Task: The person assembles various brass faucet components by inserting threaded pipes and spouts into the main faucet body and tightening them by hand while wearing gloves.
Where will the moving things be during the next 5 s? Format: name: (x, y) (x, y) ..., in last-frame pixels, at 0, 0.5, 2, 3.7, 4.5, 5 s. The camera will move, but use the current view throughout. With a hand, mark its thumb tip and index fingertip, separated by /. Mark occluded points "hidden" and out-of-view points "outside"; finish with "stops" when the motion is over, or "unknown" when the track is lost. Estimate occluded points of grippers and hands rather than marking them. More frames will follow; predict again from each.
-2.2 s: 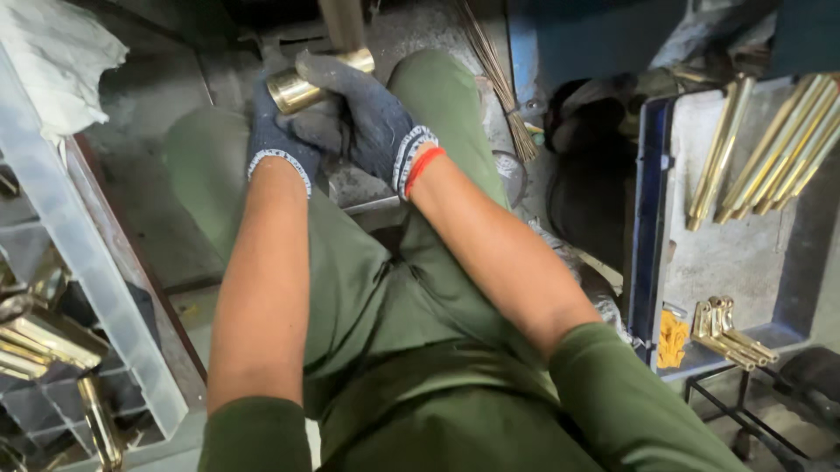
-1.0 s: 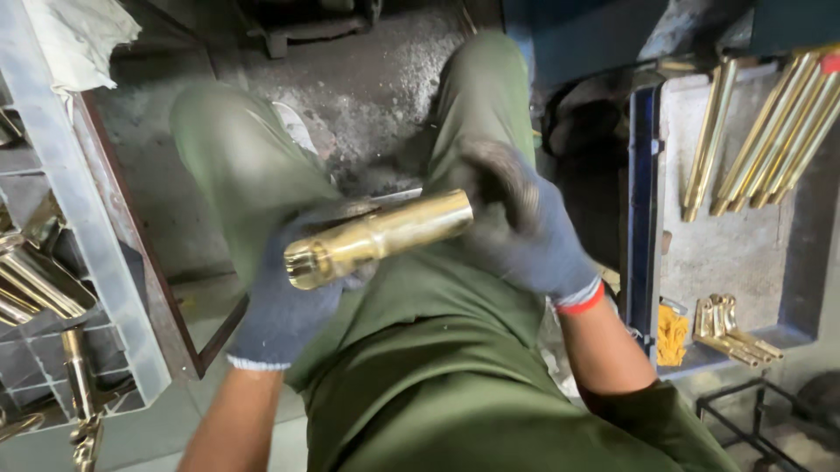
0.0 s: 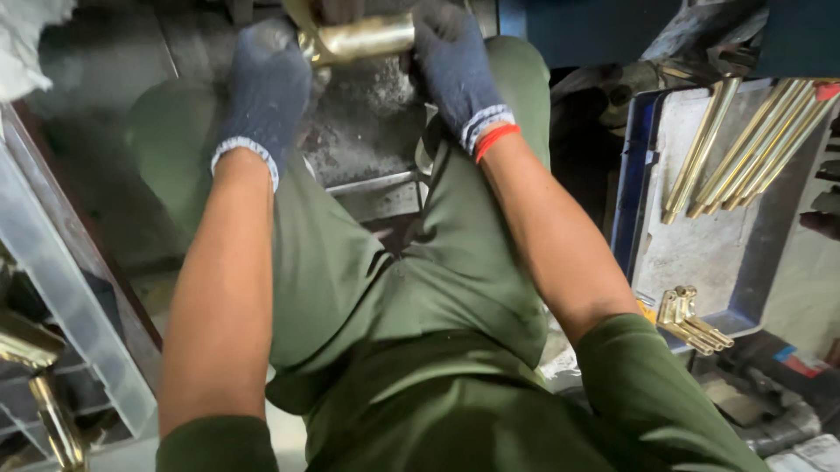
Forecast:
thick brass faucet body with spout: (364, 38) (358, 39) (359, 5) (399, 187) (370, 314) (364, 104)
left hand: (291, 46)/(306, 64) (291, 50)/(310, 72) (312, 27)/(316, 36) (339, 233)/(334, 210) (305, 340)/(294, 303) (279, 124)/(293, 120)
right hand: (403, 14)/(390, 28) (406, 25)/(393, 42) (402, 3)/(389, 22) (450, 168)/(434, 154) (453, 275)/(421, 255) (417, 89)/(400, 79)

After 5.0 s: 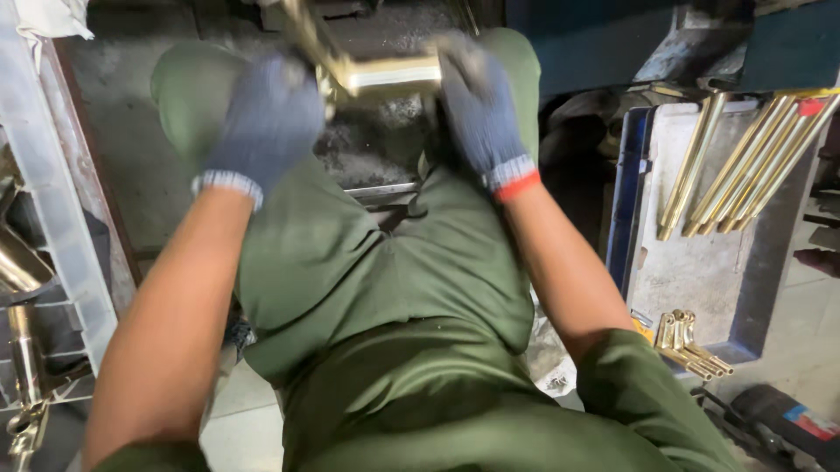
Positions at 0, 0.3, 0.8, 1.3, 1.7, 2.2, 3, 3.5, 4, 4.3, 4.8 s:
thick brass faucet body with spout: (387, 73) (384, 32) (369, 29) (363, 202) (338, 62) (316, 23) (431, 158) (413, 78) (326, 20) (389, 19) (390, 19)
left hand: (310, 87)/(323, 87) (329, 32)/(342, 48) (311, 44)/(328, 64) (313, 210)/(303, 177) (274, 84)/(263, 86) (267, 24)/(286, 38) (320, 184)/(332, 170) (351, 118)/(346, 96) (283, 45)/(287, 32) (332, 26)/(342, 18) (331, 24)/(343, 26)
right hand: (435, 59)/(421, 52) (430, 15)/(416, 25) (418, 12)/(398, 36) (424, 166)/(402, 157) (390, 52)/(384, 62) (368, 23)/(362, 51) (484, 175)/(477, 165) (470, 96)/(464, 85) (381, 34)/(384, 45) (430, 30)/(434, 43) (430, 14)/(422, 28)

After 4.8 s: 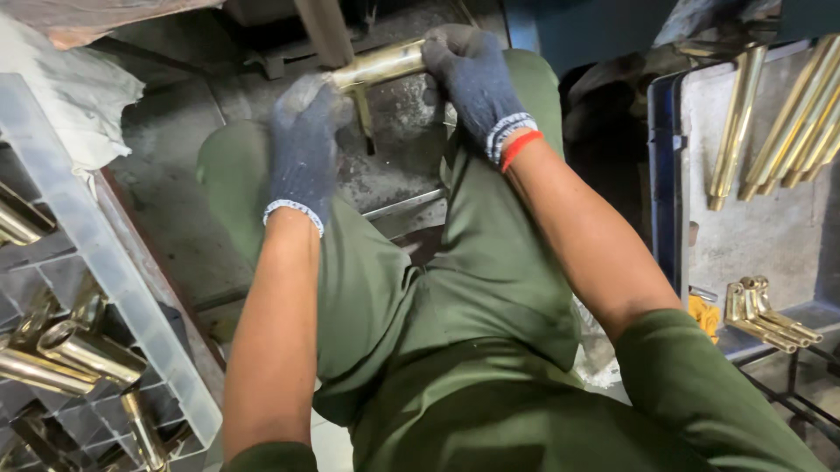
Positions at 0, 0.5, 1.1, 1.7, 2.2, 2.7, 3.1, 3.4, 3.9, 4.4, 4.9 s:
thick brass faucet body with spout: (378, 66) (374, 70) (339, 79) (303, 93) (298, 92) (299, 91) (315, 136) (384, 241) (421, 214) (375, 63) (398, 185)
left hand: (323, 90)/(335, 85) (315, 96)/(315, 112) (282, 102)/(284, 110) (271, 124)/(274, 115) (250, 97)/(259, 101) (242, 87)/(254, 88) (245, 156)/(249, 159) (319, 301)/(308, 254) (338, 264)/(340, 253) (301, 85)/(316, 87) (319, 215)/(333, 202)
right hand: (418, 48)/(412, 62) (421, 59)/(412, 65) (389, 64)/(384, 71) (365, 85)/(364, 81) (368, 86)/(369, 68) (370, 74)/(378, 77) (384, 122)/(384, 144) (470, 238)/(446, 233) (490, 205)/(479, 199) (426, 35)/(416, 30) (472, 195)/(458, 191)

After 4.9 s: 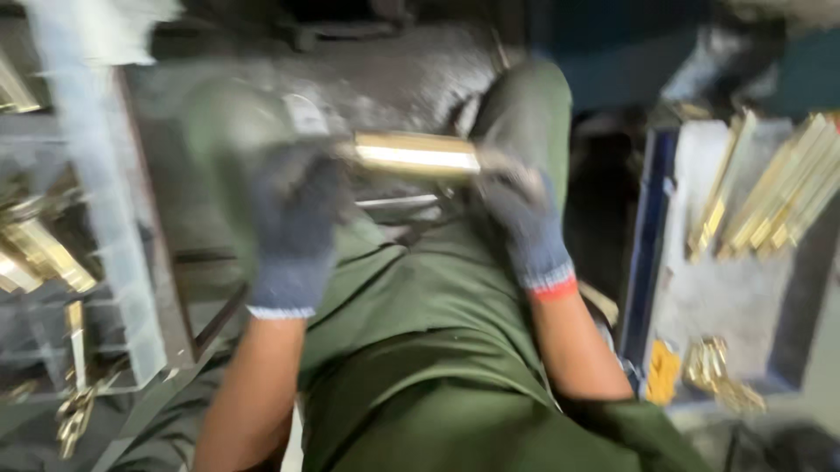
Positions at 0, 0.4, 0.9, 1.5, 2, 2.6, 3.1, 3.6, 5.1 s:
thick brass faucet body with spout: (416, 155) (392, 215) (102, 296) outside outside outside outside outside outside
slim brass faucet with threaded stem: hidden outside outside outside outside outside (5, 335) outside hidden
left hand: (336, 159)/(351, 152) (316, 248)/(321, 226) (17, 272)/(29, 257) outside outside outside outside outside outside
right hand: (483, 183)/(470, 178) (459, 229)/(438, 209) (369, 246)/(350, 235) (409, 193)/(401, 189) (406, 192)/(401, 191) (406, 190)/(401, 188) (399, 191)/(396, 190) (402, 192)/(397, 188) (389, 188)/(384, 189)

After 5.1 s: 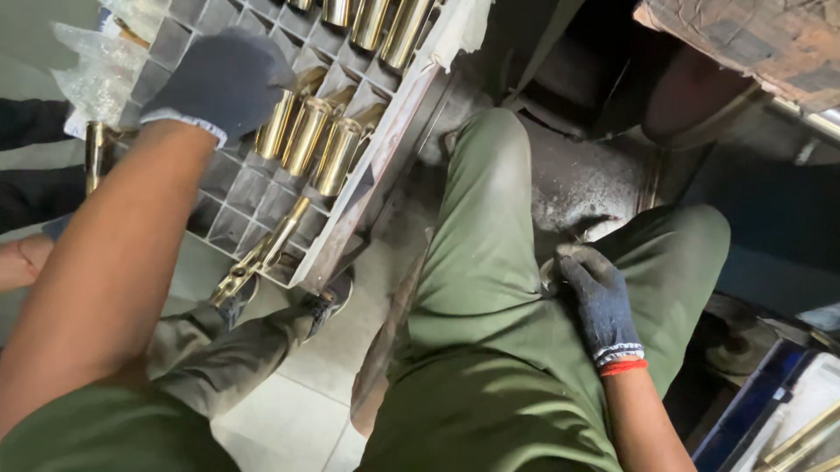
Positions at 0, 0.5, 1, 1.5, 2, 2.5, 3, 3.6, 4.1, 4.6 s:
left hand: (280, 87)/(269, 76) (345, 112)/(340, 99) (667, 296)/(690, 274) (599, 264)/(623, 282) (342, 262)/(396, 261) (418, 280)/(426, 288) (301, 280)/(292, 269) (376, 273)/(379, 265) (416, 267)/(419, 271) (437, 255)/(436, 248)
right hand: (563, 260)/(554, 258) (571, 251)/(559, 244) (771, 272)/(710, 234) (657, 190)/(628, 179) (589, 189)/(578, 190) (603, 195)/(590, 198) (594, 199)/(584, 200) stops

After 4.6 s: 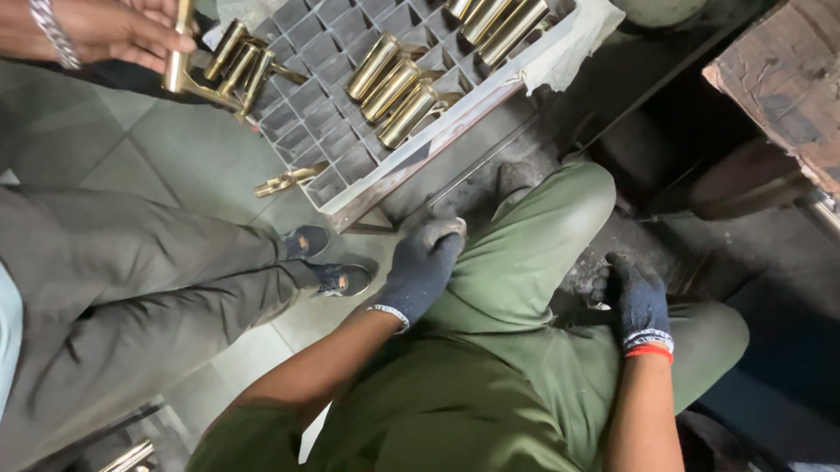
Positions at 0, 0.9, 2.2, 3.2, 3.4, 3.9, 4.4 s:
slim brass faucet with threaded stem: (256, 81) (256, 81) (573, 308) (560, 356) (569, 368) (537, 418) (517, 305)
left hand: (461, 232)/(462, 229) (262, 102)/(251, 102) (538, 267)/(540, 264) (623, 388)/(622, 366) (611, 401)/(605, 389) outside (537, 431)/(535, 424)
right hand: (615, 261)/(606, 259) (610, 264)/(603, 265) (661, 365)/(661, 348) (710, 468)/(711, 443) outside/(729, 461) outside outside

